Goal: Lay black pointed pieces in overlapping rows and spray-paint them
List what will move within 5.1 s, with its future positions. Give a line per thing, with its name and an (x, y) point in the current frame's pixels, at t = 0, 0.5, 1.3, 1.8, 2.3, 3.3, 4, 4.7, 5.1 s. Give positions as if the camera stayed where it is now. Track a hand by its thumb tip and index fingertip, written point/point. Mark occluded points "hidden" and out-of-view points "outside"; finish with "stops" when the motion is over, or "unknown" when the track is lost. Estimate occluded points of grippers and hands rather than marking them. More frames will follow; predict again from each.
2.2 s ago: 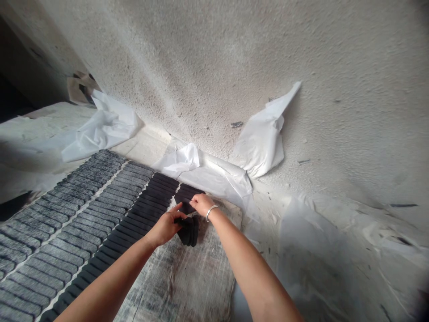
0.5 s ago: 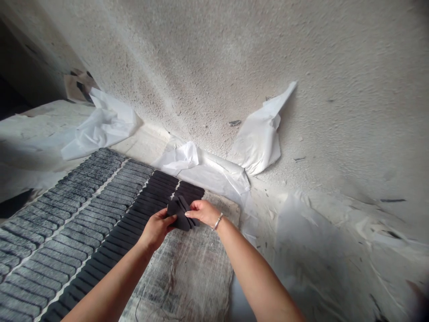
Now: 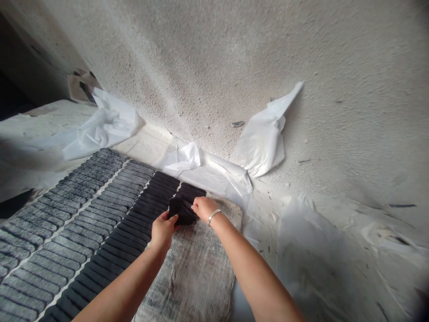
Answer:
stack of black pointed pieces: (181, 211) (181, 211) (175, 218) (176, 217) (181, 212) (182, 213) stops
left hand: (178, 214)/(177, 211) (178, 214)/(177, 212) (173, 221)/(171, 217) (173, 222)/(171, 217) (177, 216)/(173, 211) (177, 223)/(177, 219) (177, 228)/(178, 223) stops
right hand: (192, 207)/(194, 209) (192, 205)/(194, 207) (183, 211)/(186, 213) (188, 214)/(190, 215) (193, 208)/(194, 211) (193, 208)/(194, 210) (201, 206)/(203, 206) (192, 215)/(195, 215) (192, 214)/(193, 215)

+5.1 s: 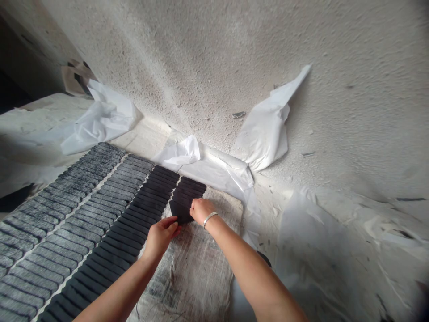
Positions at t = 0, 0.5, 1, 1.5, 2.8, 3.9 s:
left hand: (178, 223)/(178, 218) (176, 222)/(177, 217) (177, 221)/(178, 216) (176, 220)/(175, 217) (181, 201)/(182, 197) (179, 222)/(181, 216)
right hand: (192, 208)/(193, 209) (193, 206)/(194, 207) (194, 205)/(195, 207) (197, 202)/(198, 203) (201, 200)/(199, 202) (196, 209)/(198, 210)

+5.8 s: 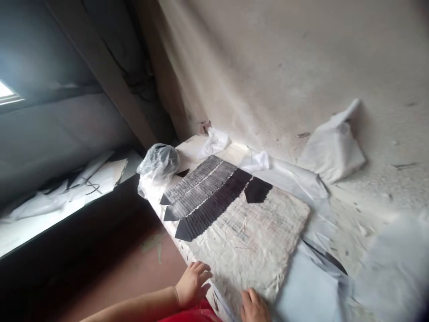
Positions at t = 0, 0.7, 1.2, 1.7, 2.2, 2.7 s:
left hand: (209, 285)/(214, 277) (160, 235)/(164, 238) (134, 196)/(138, 195) (142, 167)/(146, 165) (150, 152)/(149, 152) (149, 174)/(151, 174)

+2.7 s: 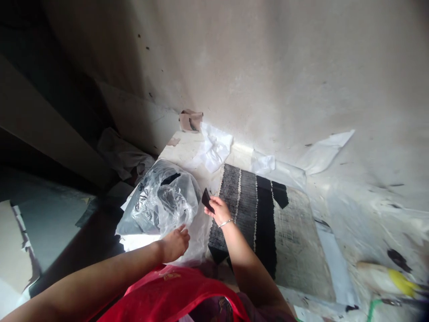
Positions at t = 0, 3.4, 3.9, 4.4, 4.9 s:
fanned bunch of black pointed pieces: (207, 199) (183, 220) (171, 230) (289, 309) outside
left hand: (185, 246)/(184, 242) (181, 226)/(183, 220) (168, 238)/(167, 226) outside/(288, 298) outside
right hand: (209, 201)/(209, 198) (189, 216)/(191, 211) (193, 222)/(193, 219) (297, 304)/(281, 292) outside

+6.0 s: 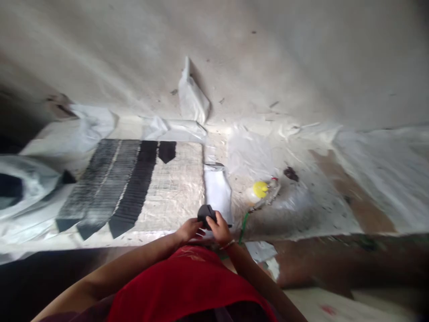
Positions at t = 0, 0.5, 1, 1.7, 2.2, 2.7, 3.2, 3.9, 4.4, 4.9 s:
fanned bunch of black pointed pieces: (206, 216) (191, 215) (189, 199) (161, 192) (152, 192) (148, 190) (145, 185) (156, 179) (160, 176) (164, 173)
left hand: (206, 223)/(205, 225) (188, 211)/(193, 216) (187, 195)/(189, 195) (160, 193)/(162, 189) (150, 190)/(155, 190) (145, 190)/(149, 188) (146, 180)/(148, 180) (155, 178)/(158, 178) (159, 176)/(162, 177) (162, 173)/(164, 173)
right hand: (208, 218)/(208, 216) (193, 219)/(189, 213) (204, 187)/(193, 190) (168, 195)/(165, 187) (157, 193)/(160, 194) (152, 189)/(158, 192) (153, 180)/(156, 182) (160, 179)/(164, 177) (160, 175)/(163, 173) (165, 172)/(167, 169)

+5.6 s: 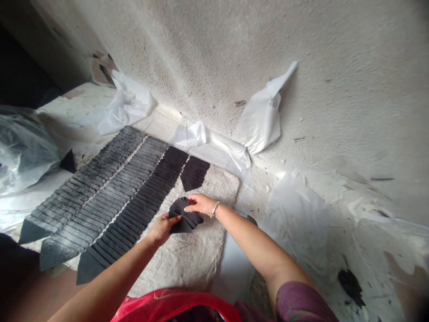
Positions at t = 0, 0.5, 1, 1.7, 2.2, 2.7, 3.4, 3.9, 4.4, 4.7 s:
fanned bunch of black pointed pieces: (184, 216) (187, 201) (187, 188) (188, 189) (188, 189) (187, 189) stops
left hand: (183, 217)/(184, 215) (187, 202)/(186, 199) unknown
right hand: (185, 210)/(188, 207) (193, 194)/(191, 193) (194, 183)/(193, 182) (203, 178)/(202, 179) (204, 184)/(202, 183) (204, 184)/(202, 183) (204, 184)/(202, 184) (204, 184)/(202, 184) (199, 187)/(200, 187) (199, 187)/(200, 187)

